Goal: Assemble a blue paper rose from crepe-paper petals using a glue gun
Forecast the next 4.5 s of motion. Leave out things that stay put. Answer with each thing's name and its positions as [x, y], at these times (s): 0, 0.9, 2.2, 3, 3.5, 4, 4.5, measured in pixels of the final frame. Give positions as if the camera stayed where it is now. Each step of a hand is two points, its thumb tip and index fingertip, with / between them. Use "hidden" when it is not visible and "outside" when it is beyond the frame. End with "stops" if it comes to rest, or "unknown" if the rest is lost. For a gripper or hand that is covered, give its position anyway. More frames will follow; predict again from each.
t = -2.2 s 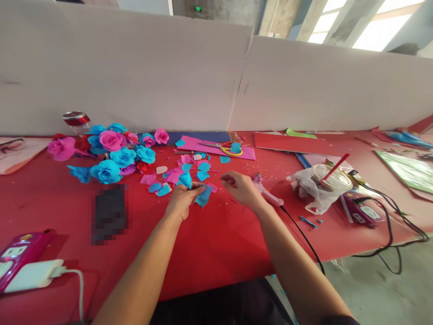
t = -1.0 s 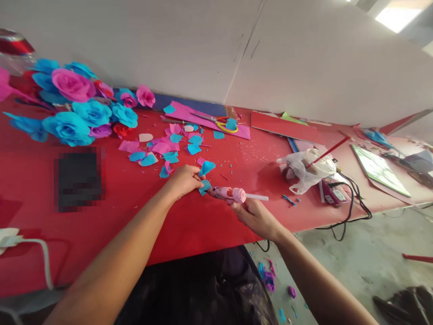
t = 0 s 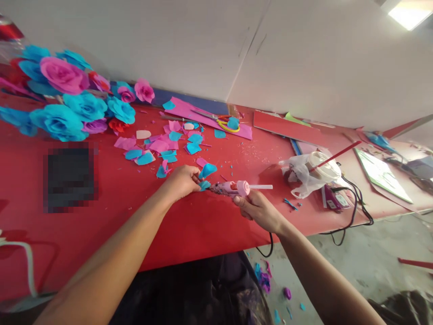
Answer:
pink hot glue gun: [235, 189] [235, 190] [238, 181] [245, 187] [262, 174] stops
partly assembled blue paper rose: [208, 172] [210, 175] [210, 177] [210, 174] [204, 167] [192, 151] [194, 140]
left hand: [203, 189]/[202, 183] [201, 189]/[200, 183] [201, 190]/[202, 182] [200, 190]/[201, 181] [202, 186]/[202, 175] [200, 175]/[196, 164] [195, 152]/[192, 157]
right hand: [234, 197]/[245, 208] [234, 199]/[245, 208] [236, 188]/[245, 200] [255, 191]/[251, 187] [224, 176]/[218, 171] [206, 160]/[201, 162] [216, 141]/[211, 145]

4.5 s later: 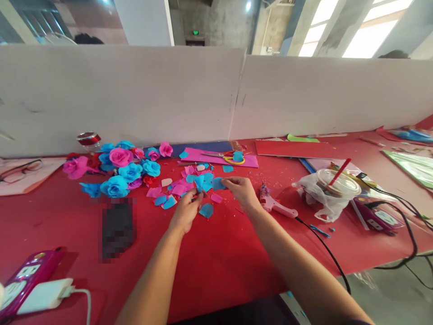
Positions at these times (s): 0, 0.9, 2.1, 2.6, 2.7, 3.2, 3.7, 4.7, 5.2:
partly assembled blue paper rose: [205, 182] [210, 182] [209, 184] [210, 185] [210, 185] [207, 185] [209, 186] [209, 187] [212, 191]
left hand: [207, 192]/[206, 196] [215, 194]/[212, 198] [210, 197]/[212, 203] [208, 197]/[213, 201] [207, 197]/[213, 202] [208, 194]/[212, 194] [211, 196]/[217, 197] [213, 196]/[218, 196] [209, 194]/[213, 196]
right hand: [222, 180]/[220, 183] [219, 184]/[215, 185] [213, 193]/[217, 186] [210, 194]/[219, 181] [210, 194]/[220, 180] [218, 192]/[224, 180] [211, 194]/[210, 190] [213, 195]/[218, 177] [221, 189]/[223, 182]

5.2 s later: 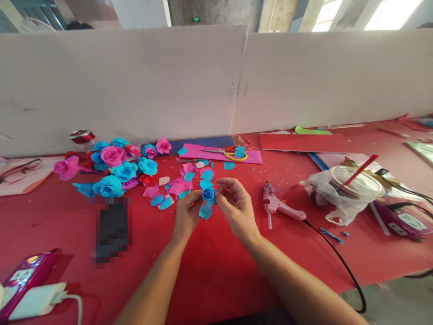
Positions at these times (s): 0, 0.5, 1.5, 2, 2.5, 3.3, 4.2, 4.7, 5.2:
partly assembled blue paper rose: [208, 193] [207, 185] [209, 187] [214, 192] [212, 189] [205, 188] [207, 189] [199, 185] [205, 183]
right hand: [217, 192]/[219, 183] [210, 197]/[211, 193] [207, 197]/[213, 195] [208, 197]/[219, 182] [209, 198]/[216, 179] [212, 197]/[216, 195] [222, 194]/[214, 198] [203, 200]/[206, 197] [209, 195]/[211, 194]

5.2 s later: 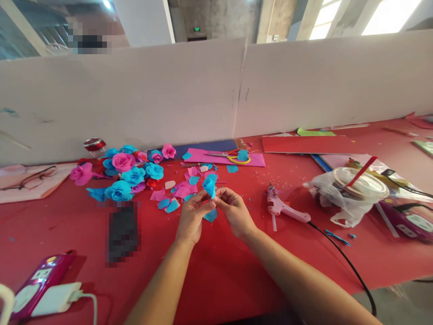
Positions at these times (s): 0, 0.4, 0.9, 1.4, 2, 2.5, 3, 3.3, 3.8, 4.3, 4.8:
pink hot glue gun: [280, 206] [280, 206] [280, 206] [280, 206] [280, 206] [275, 202] [288, 189] [279, 193] [280, 190] stops
partly assembled blue paper rose: [210, 186] [211, 184] [207, 187] [209, 187] [209, 188] [224, 201] [223, 200] [222, 200] [219, 198] [207, 187] [210, 188]
left hand: [215, 201]/[214, 192] [207, 194]/[210, 192] [211, 198]/[210, 192] [212, 199]/[209, 190] [209, 198]/[206, 196] [224, 210]/[220, 207] [223, 209]/[219, 206] [222, 209]/[218, 205] [220, 207]/[216, 204] [207, 199]/[203, 195] [211, 199]/[209, 195]
right hand: [214, 198]/[216, 197] [214, 198]/[216, 198] [210, 202]/[213, 202] [216, 195]/[216, 195] [220, 198]/[217, 200] [292, 216]/[285, 200] [295, 200]/[289, 197] [283, 207]/[282, 199] [282, 197]/[280, 197] [209, 200]/[209, 191] [210, 199]/[206, 198]

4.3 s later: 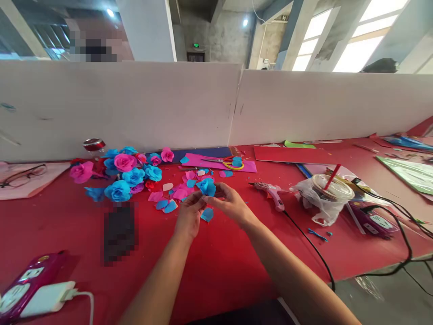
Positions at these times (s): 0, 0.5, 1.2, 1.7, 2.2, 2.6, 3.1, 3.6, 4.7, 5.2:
partly assembled blue paper rose: [207, 187] [209, 188] [211, 186] [209, 187] [208, 188] [209, 186] [209, 187] [209, 186] [198, 184] [204, 185]
right hand: [209, 198]/[208, 190] [210, 197]/[205, 197] [210, 194]/[207, 195] [209, 195]/[207, 201] [208, 196]/[209, 196] [209, 196]/[211, 194] [210, 198]/[210, 196] [209, 196]/[211, 195] [214, 194]/[211, 191] [211, 192]/[209, 190]

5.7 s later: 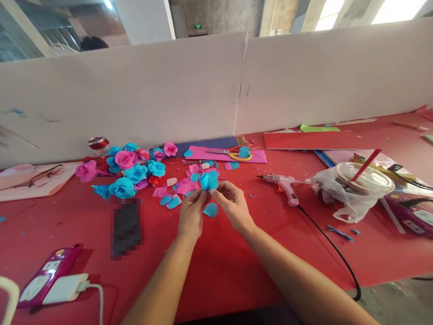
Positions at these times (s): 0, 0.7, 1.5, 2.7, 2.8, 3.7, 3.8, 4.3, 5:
left hand: [208, 190]/[211, 189] [209, 192]/[211, 187] [209, 194]/[212, 188] [213, 198]/[215, 191] [211, 197]/[213, 191] [209, 196]/[208, 191] stops
right hand: [213, 190]/[213, 192] [212, 193]/[211, 195] [214, 195]/[212, 195] [210, 196]/[215, 192] [210, 196]/[214, 189] [213, 194]/[213, 199] [214, 194]/[214, 198] [225, 188]/[226, 185] [214, 192]/[213, 191]

